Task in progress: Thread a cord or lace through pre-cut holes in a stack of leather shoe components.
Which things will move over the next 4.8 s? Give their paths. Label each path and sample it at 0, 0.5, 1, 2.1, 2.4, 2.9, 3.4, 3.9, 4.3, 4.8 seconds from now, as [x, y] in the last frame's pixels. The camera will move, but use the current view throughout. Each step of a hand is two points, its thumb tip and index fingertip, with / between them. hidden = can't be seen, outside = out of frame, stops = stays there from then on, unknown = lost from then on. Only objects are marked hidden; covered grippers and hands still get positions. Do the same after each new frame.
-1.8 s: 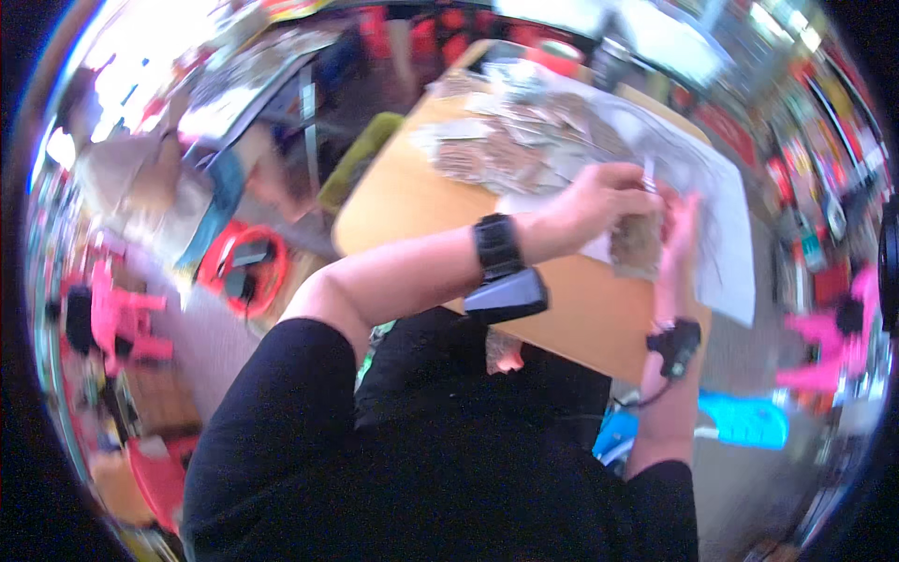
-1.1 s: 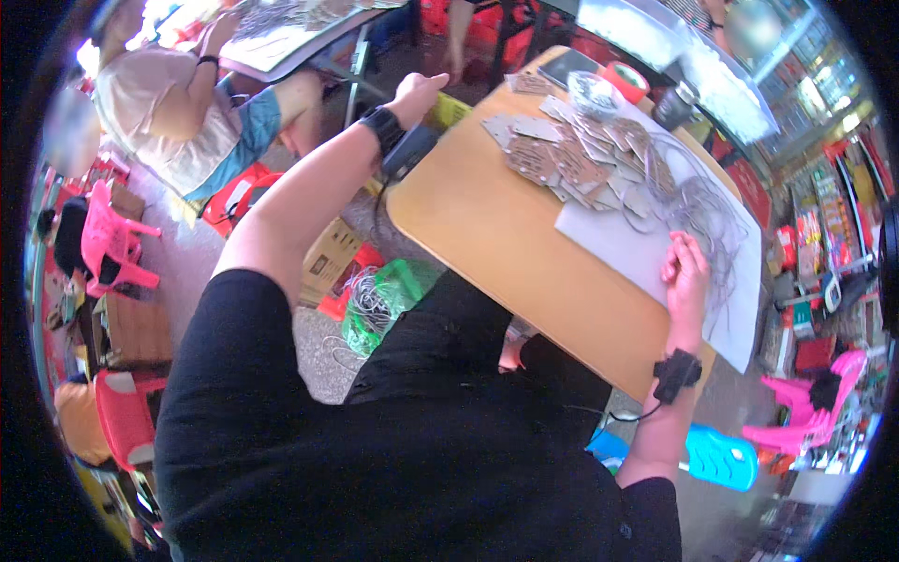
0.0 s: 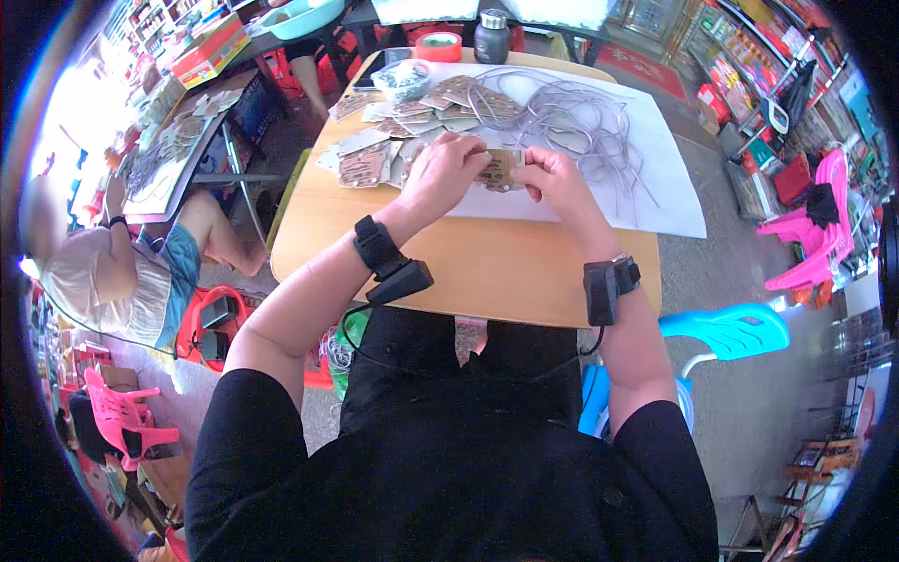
brown slotted leather stack: [497, 170] [506, 205] [476, 178] [442, 151] [501, 216] [496, 156] [502, 162] [498, 167] [501, 195] [505, 232]
grey lace cord: hidden hidden [505, 156] [515, 161] [544, 146] [521, 229] [527, 245] [526, 248] [523, 245] [572, 222]
left hand: [480, 160]/[477, 150] [517, 178]/[516, 182] [477, 153]/[467, 140] [447, 118]/[468, 125] [521, 182]/[526, 193] [492, 153]/[499, 150] [503, 170]/[504, 154] [499, 173]/[505, 160] [502, 180]/[507, 171] [509, 230]/[519, 223]
right hand: [516, 171]/[518, 176] [533, 168]/[530, 158] [518, 170]/[517, 164] [552, 190]/[561, 190] [540, 147]/[529, 143] [547, 145]/[542, 141] [519, 163]/[527, 171] [516, 164]/[523, 173] [523, 162]/[522, 160] [609, 144]/[609, 153]

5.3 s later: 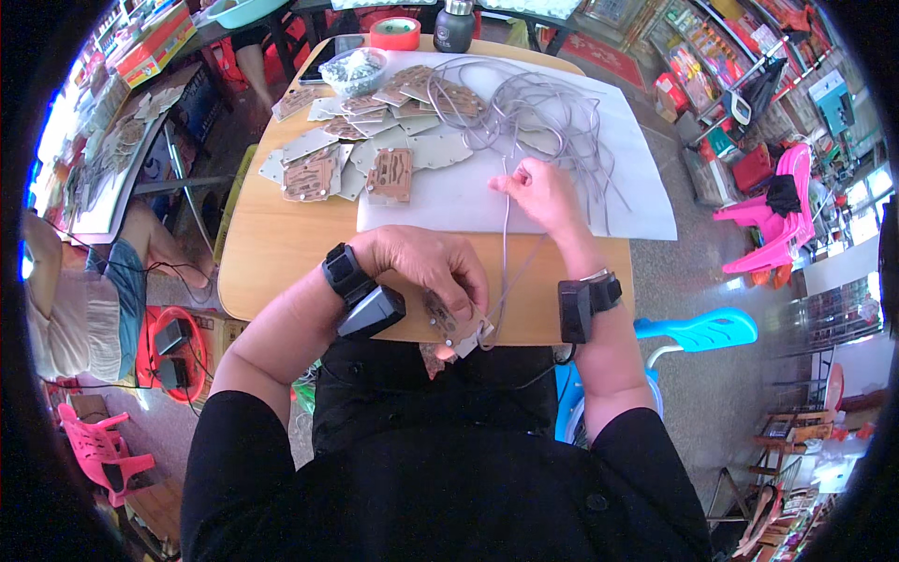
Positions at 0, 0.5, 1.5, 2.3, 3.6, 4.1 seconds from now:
brown slotted leather stack: [454, 322] [460, 237] [469, 253] [459, 211] [455, 195] [460, 189]
grey lace cord: [506, 260] [495, 199] [512, 253] [562, 185] [539, 208] [543, 204]
left hand: [465, 321]/[473, 322] [485, 207]/[481, 209] [489, 202]/[486, 213] [470, 214]/[478, 206] [455, 183]/[462, 185] [451, 165]/[462, 185]
right hand: [494, 182]/[522, 185] [503, 166]/[502, 173] [497, 167]/[484, 163] [647, 154]/[642, 156] [584, 160]/[592, 169] [595, 163]/[603, 170]

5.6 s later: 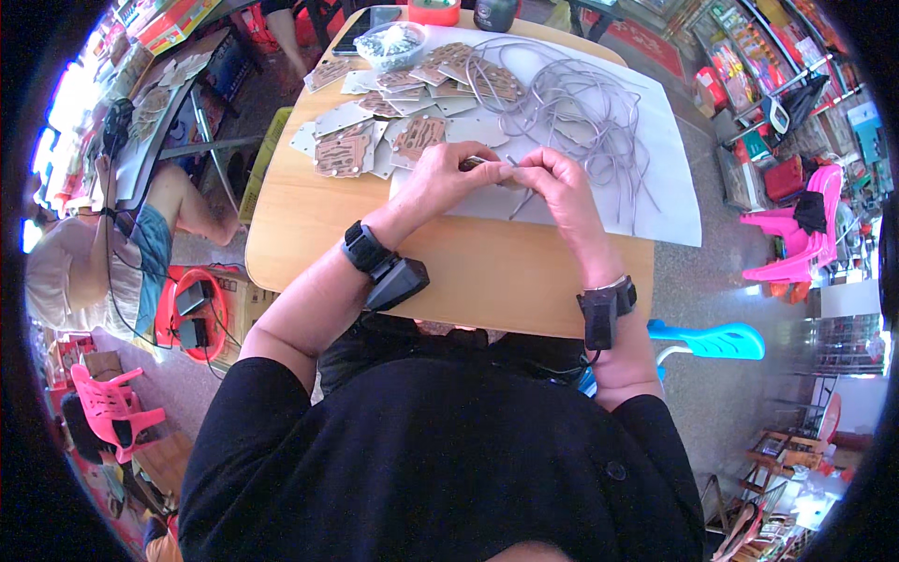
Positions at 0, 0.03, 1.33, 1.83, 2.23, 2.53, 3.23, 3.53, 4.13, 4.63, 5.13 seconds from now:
brown slotted leather stack: [478, 163] [478, 163] [505, 163] [499, 167] [494, 166] [499, 172] [502, 182] stops
grey lace cord: [523, 205] [523, 205] [573, 148] [521, 168] [516, 172] [515, 181] [516, 196] stops
left hand: [503, 170]/[491, 165] [502, 170]/[492, 165] [489, 172]/[499, 160] [498, 172]/[500, 163] [488, 170]/[494, 163] [481, 164]/[493, 166] [488, 172]/[492, 172] [489, 177]/[494, 173] [487, 174]/[493, 169] stops
right hand: [521, 171]/[519, 174] [521, 171]/[519, 174] [652, 59]/[647, 58] [518, 140]/[516, 132] [519, 155]/[515, 151] [520, 165]/[513, 162] [514, 170]/[510, 166] [512, 173]/[508, 172] [510, 170]/[504, 166] [508, 172]/[509, 174] [510, 166]/[508, 166]

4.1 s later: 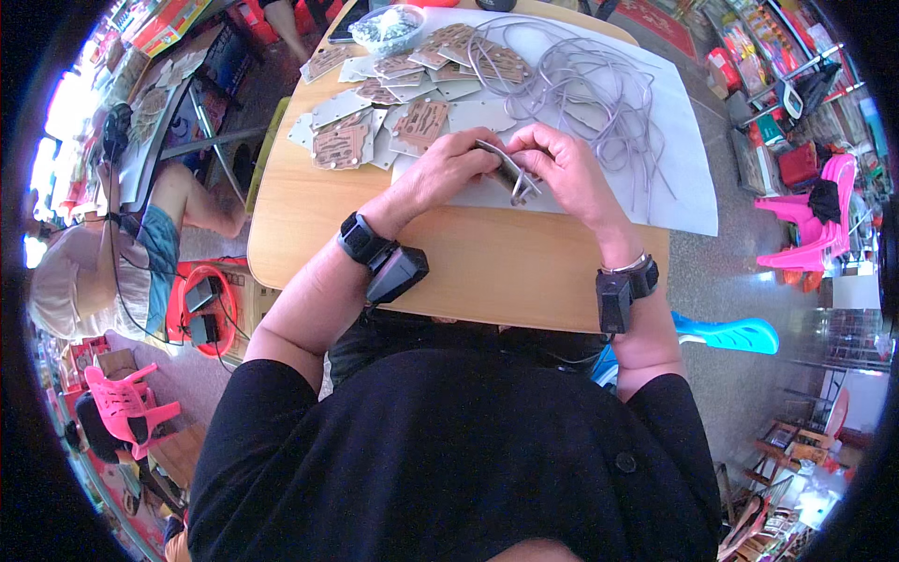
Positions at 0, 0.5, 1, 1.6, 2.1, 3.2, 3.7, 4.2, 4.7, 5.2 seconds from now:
right hand: [518, 157]/[511, 152] [516, 159]/[517, 160] [518, 153]/[516, 152] [515, 152]/[512, 153] [515, 155]/[518, 152] [518, 155]/[518, 156] [523, 147]/[522, 143] [517, 148]/[516, 150] [522, 141]/[520, 135] [519, 159]/[517, 151]

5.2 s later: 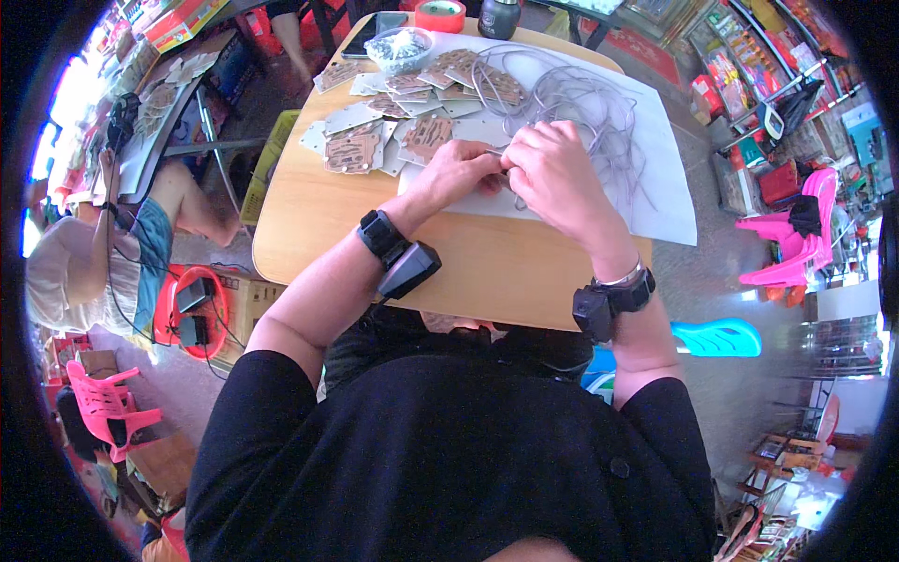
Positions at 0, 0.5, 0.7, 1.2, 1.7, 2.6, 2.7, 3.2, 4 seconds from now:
brown slotted leather stack: [501, 174] [508, 180] [512, 178] [519, 187] [512, 184] [519, 193] [520, 192] [518, 183] [508, 170]
grey lace cord: [521, 201] [526, 191] [528, 187] [565, 121] [539, 173] [549, 181] [555, 174] [607, 139] [533, 150]
left hand: [501, 161]/[501, 172] [496, 161]/[508, 170] [500, 158]/[508, 167] [505, 159]/[507, 173] [499, 151]/[489, 159] [512, 192]/[505, 174] [513, 191]/[507, 176] [509, 180]/[509, 175] [506, 172]/[504, 170]
right hand: [515, 170]/[514, 164] [517, 164]/[516, 161] [507, 155]/[508, 150] [661, 71]/[648, 69] [541, 151]/[533, 166] [559, 151]/[552, 155] [574, 147]/[564, 152] [680, 100]/[669, 89] [527, 170]/[524, 178]

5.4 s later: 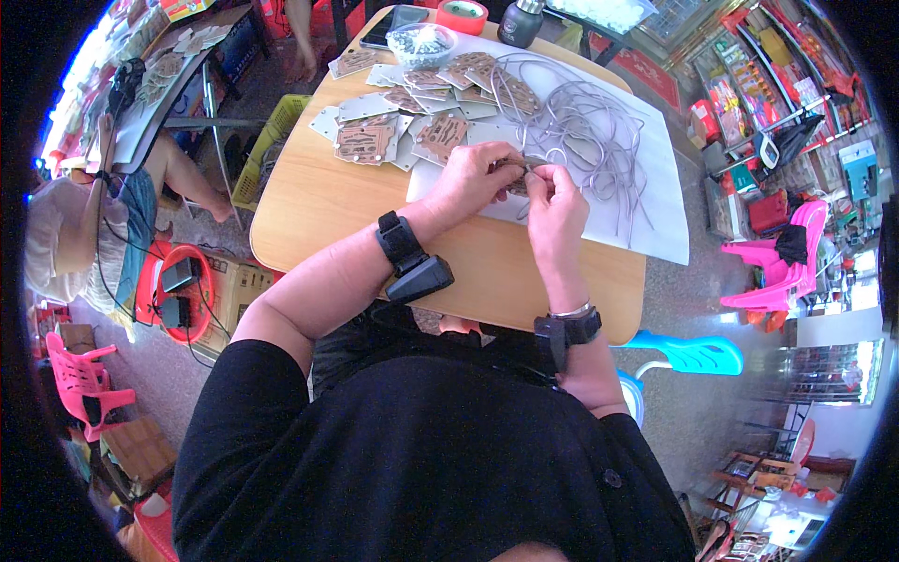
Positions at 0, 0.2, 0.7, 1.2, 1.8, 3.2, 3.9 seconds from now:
brown slotted leather stack: [520, 180] [519, 180] [523, 182] [535, 192] [555, 197] [521, 199] [484, 244]
grey lace cord: [545, 157] [546, 158] [544, 163] [559, 172] [530, 154] [504, 130] [538, 168]
left hand: [517, 175]/[518, 171] [518, 177]/[520, 172] [519, 177]/[522, 171] [526, 186]/[529, 180] [536, 187]/[535, 189] [529, 168]/[536, 182] [536, 224]/[526, 234]
right hand: [534, 175]/[537, 176] [537, 176]/[537, 180] [535, 169]/[541, 167] [603, 156]/[591, 159] [570, 191]/[573, 180] [533, 219]/[544, 222] [550, 197]/[528, 207]

